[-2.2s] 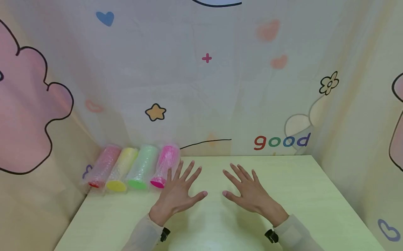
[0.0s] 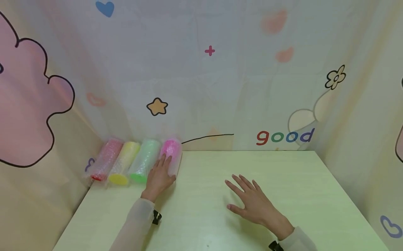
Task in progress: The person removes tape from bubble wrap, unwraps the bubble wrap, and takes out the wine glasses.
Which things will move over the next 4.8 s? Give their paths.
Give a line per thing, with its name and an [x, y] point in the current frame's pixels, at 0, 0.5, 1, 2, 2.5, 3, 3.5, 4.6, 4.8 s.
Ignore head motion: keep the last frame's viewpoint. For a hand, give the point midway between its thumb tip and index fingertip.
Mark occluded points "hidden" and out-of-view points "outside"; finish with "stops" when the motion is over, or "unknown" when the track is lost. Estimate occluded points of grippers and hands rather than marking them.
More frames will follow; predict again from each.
pink plastic wine glass: [169, 156] [171, 157] [178, 161] [200, 176] [214, 181] [222, 183] [223, 190] [229, 189] [232, 191]
clear bubble wrap sheet: [171, 160] [172, 160] [179, 165] [202, 179] [215, 184] [225, 187] [223, 194] [230, 195] [232, 197]
left hand: [177, 163] [177, 163] [184, 169] [207, 185] [220, 191] [230, 194] [218, 187] [231, 188] [234, 189]
right hand: [227, 189] [228, 189] [229, 187] [226, 184] [230, 182] [232, 182] [230, 184] [230, 183] [234, 183]

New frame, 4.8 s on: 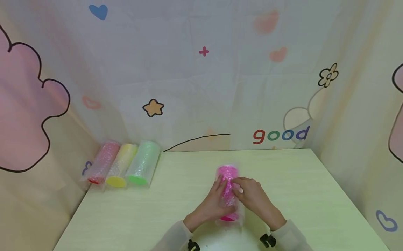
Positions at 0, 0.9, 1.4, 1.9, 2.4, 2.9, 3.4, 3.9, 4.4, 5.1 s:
pink plastic wine glass: [229, 190] [231, 190] [230, 190] [229, 190] [231, 190] [234, 194] [235, 194] [235, 194] [234, 195] [232, 197]
clear bubble wrap sheet: [229, 195] [233, 195] [232, 195] [233, 195] [237, 196] [241, 199] [238, 201] stops
right hand: [231, 182] [234, 184] [235, 183] [238, 178] [243, 175] [251, 177] [248, 183] [250, 185] [247, 189] [249, 193]

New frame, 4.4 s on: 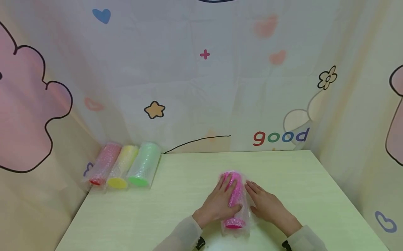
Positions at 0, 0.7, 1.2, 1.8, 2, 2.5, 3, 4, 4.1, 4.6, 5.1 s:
pink plastic wine glass: [235, 197] [233, 199] [231, 199] [232, 199] [232, 198] [232, 201] [230, 203] [226, 202] stops
left hand: [238, 187] [235, 188] [232, 189] [234, 189] [235, 183] [240, 178] [237, 180] [228, 180] [227, 180] [230, 172] [235, 173]
right hand: [247, 191] [250, 195] [253, 196] [246, 180] [243, 172] [241, 173] [243, 173] [247, 172] [248, 172] [242, 170] [240, 174]

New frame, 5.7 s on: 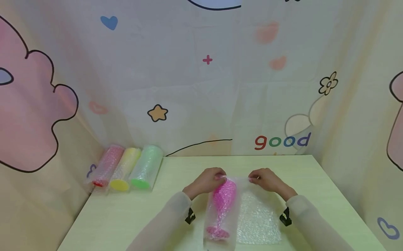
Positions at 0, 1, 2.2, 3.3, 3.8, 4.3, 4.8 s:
pink plastic wine glass: [222, 206] [221, 205] [219, 207] hidden [216, 208] [205, 207] [205, 207]
clear bubble wrap sheet: [241, 211] [237, 211] [237, 211] hidden [239, 213] [232, 212] [230, 213]
left hand: [227, 174] [230, 189] [219, 194] unknown
right hand: [248, 176] [240, 195] [248, 208] unknown

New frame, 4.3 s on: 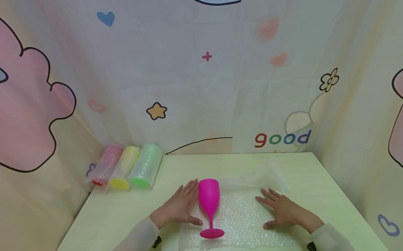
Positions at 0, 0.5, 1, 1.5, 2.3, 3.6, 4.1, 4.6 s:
pink plastic wine glass: [210, 206] [210, 206] [210, 206] [203, 206] [204, 208] [194, 172] [196, 155] [207, 141]
left hand: [203, 198] [197, 198] [195, 197] [196, 194] [210, 220] [203, 186] [205, 169] [212, 155]

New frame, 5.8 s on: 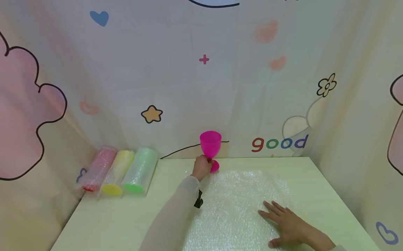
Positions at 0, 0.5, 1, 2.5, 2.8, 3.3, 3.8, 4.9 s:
green wine glass in bubble wrap: [140, 171] [140, 171] [140, 171] [140, 171] [140, 171] [140, 171] [142, 170] [150, 169]
left hand: [213, 161] [213, 164] [214, 165] [194, 160] [183, 161] [157, 164] [148, 166] [152, 162]
right hand: [261, 221] [261, 221] [260, 220] [257, 215] [254, 215] [254, 218] [267, 219] unknown

